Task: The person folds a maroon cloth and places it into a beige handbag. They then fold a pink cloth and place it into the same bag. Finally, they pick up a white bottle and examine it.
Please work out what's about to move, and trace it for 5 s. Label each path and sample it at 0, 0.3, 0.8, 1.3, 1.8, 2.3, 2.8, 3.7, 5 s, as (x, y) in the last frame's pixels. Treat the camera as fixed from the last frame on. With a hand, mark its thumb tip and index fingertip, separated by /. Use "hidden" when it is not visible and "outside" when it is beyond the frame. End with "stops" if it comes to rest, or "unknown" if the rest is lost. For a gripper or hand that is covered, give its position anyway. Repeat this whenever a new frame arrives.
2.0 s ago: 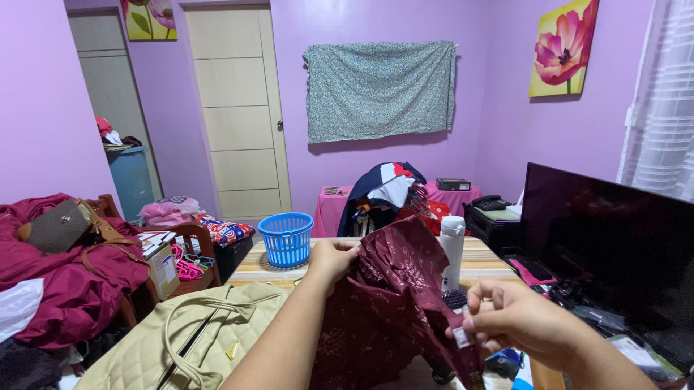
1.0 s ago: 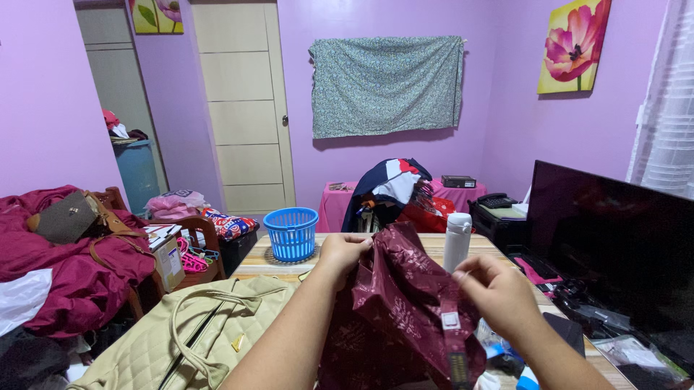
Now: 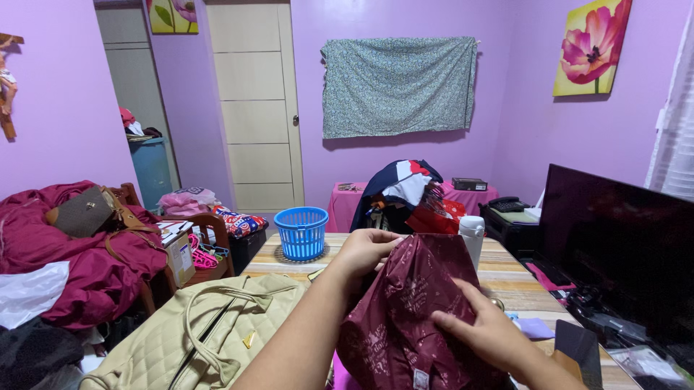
maroon folding umbrella: (412, 311) (414, 312) (418, 312) (428, 290) (435, 294) (435, 301) (425, 303) (421, 315) (435, 307)
left hand: (401, 242)/(401, 242) (401, 243)/(406, 242) (403, 245)/(408, 243) (509, 300)/(476, 254) (457, 288)/(393, 251) (435, 293)/(380, 248) (440, 306)/(396, 268) (431, 307)/(419, 290) (471, 324)/(406, 283)
right hand: (438, 315)/(449, 288) (441, 306)/(440, 302) (431, 320)/(439, 293) (451, 302)/(446, 286) (440, 311)/(455, 294) (409, 338)/(445, 288) (416, 342)/(457, 311) (414, 331)/(441, 277) (450, 322)/(447, 295)

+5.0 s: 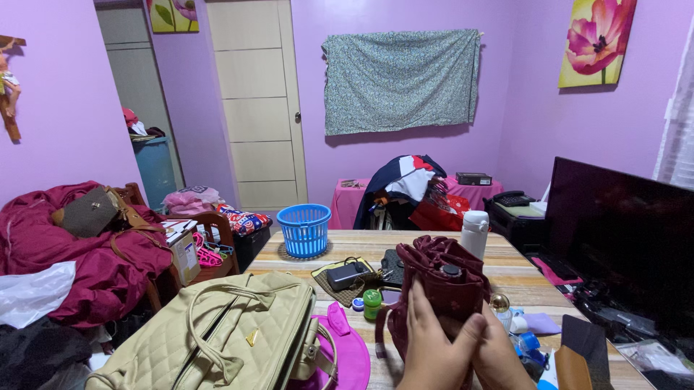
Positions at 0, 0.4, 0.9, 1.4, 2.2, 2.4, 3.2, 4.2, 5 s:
maroon folding umbrella: (441, 301) (447, 315) (447, 317) (463, 324) (463, 323) (460, 324) (446, 315) (443, 324) (438, 327)
left hand: (478, 317)/(413, 278) (458, 306)/(416, 266) (443, 305)/(418, 272) (451, 311)/(434, 277) (464, 309)/(430, 267) (459, 310)/(430, 274) (459, 310)/(418, 268) (446, 325)/(428, 275) (401, 320)/(399, 314)
right hand: (457, 316)/(453, 290) (445, 332)/(439, 303) (507, 261)/(509, 241) (501, 254)/(459, 269) (472, 310)/(463, 281) (466, 310)/(461, 276) (438, 337)/(452, 297) (434, 342)/(442, 305) (434, 348)/(433, 309)

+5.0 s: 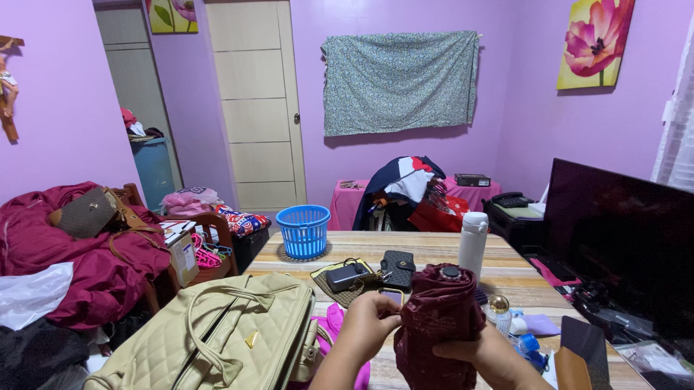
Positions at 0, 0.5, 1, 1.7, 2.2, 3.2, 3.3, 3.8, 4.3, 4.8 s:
maroon folding umbrella: (439, 327) (443, 325) (449, 322) (460, 318) (455, 321) (451, 319) (454, 319) (453, 321) (446, 328) (438, 319)
left hand: (403, 320)/(400, 314) (415, 314)/(412, 303) (426, 323)/(426, 310) (478, 369)/(446, 308) (462, 359)/(444, 309) (461, 353)/(425, 303) (460, 352)/(428, 311) (451, 350)/(425, 314) (450, 373)/(416, 323) (436, 354)/(399, 317)
right hand: (436, 348)/(434, 308) (442, 341)/(433, 315) (447, 326)/(441, 308) (452, 331)/(449, 325) (506, 292)/(469, 297) (478, 327)/(464, 312) (481, 330)/(471, 323) (469, 323)/(455, 317) (471, 339)/(463, 333) (470, 335)/(468, 340)

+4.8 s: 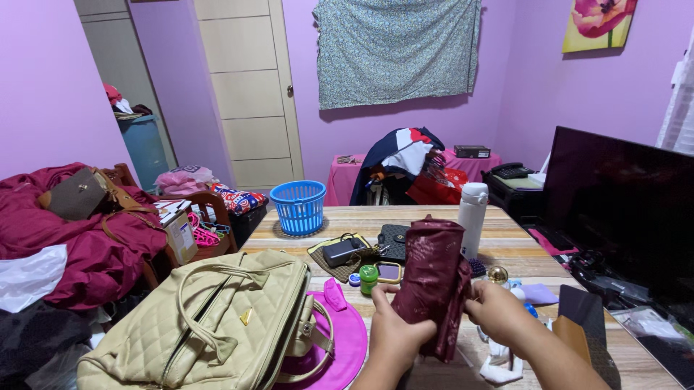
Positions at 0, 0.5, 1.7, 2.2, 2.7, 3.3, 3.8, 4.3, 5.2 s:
maroon folding umbrella: (432, 290) (438, 285) (445, 286) (426, 265) (407, 269) (408, 274) (427, 285) (430, 285) (419, 281)
left hand: (429, 325)/(393, 289) (419, 321)/(406, 278) (440, 302)/(441, 299) (421, 281)/(423, 275) (410, 287)/(407, 279) (408, 298)/(404, 287) (418, 323)/(412, 298) (423, 323)/(419, 300) (409, 318)/(408, 295)
right hand: (465, 305)/(462, 310) (438, 284)/(461, 308) (468, 261)/(472, 291) (471, 271)/(473, 284) (465, 286)/(477, 301) (472, 297)/(467, 309) (483, 308)/(476, 312) (487, 295)/(480, 301) (473, 292)/(468, 288)

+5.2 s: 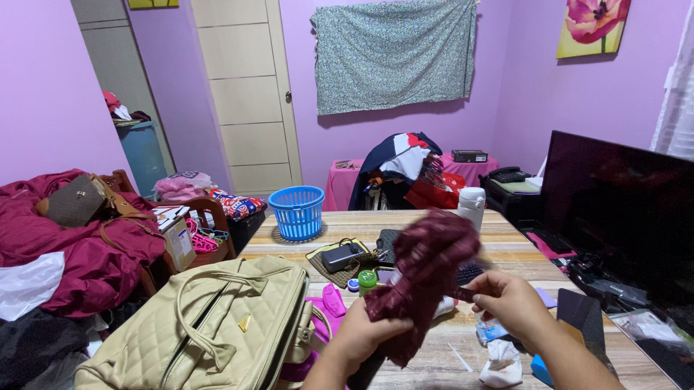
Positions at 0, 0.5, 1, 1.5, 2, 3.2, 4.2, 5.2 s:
maroon folding umbrella: (418, 287) (456, 351) (462, 349) (462, 345) (449, 327) (453, 271) (427, 276) (438, 309)
left hand: (408, 325)/(407, 301) (399, 375)/(425, 324) (404, 365)/(434, 319) (405, 358)/(433, 314) (408, 350)/(419, 309) (413, 305)/(414, 253) (424, 310)/(401, 280) (416, 348)/(412, 305)
right hand: (473, 297)/(467, 293) (494, 280)/(487, 276) (474, 236)/(468, 236) (471, 226)/(466, 225) (467, 221)/(461, 225) (487, 257)/(473, 253) (440, 312)/(444, 320) (436, 318)/(436, 326)

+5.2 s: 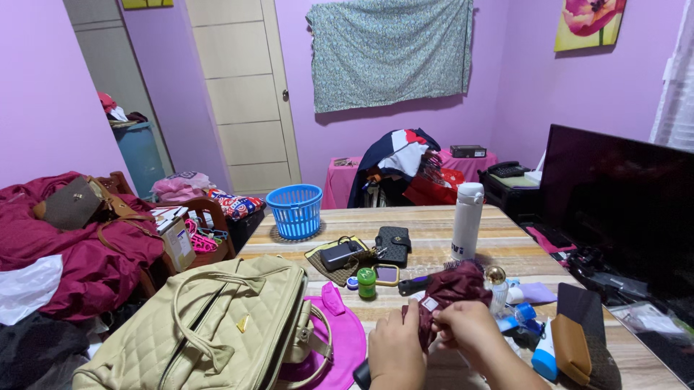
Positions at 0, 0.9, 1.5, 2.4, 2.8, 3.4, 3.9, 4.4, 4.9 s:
maroon folding umbrella: (439, 303) (421, 306) (420, 313) (410, 303) (411, 300) (418, 276) (424, 278) (427, 283) (433, 283)
left hand: (419, 343)/(413, 300) (435, 334)/(410, 309) (429, 323)/(413, 302) (423, 313)/(405, 283) (419, 312)/(392, 284) (429, 293)/(396, 270) (432, 294)/(408, 274) (441, 311)/(400, 268) (442, 333)/(416, 266)
right hand: (437, 313)/(438, 320) (432, 311)/(434, 318) (433, 315)/(432, 321) (439, 308)/(440, 315) (442, 299)/(445, 307) (420, 288)/(428, 298) (423, 286)/(434, 295) (433, 292)/(440, 297) (425, 308)/(442, 295)

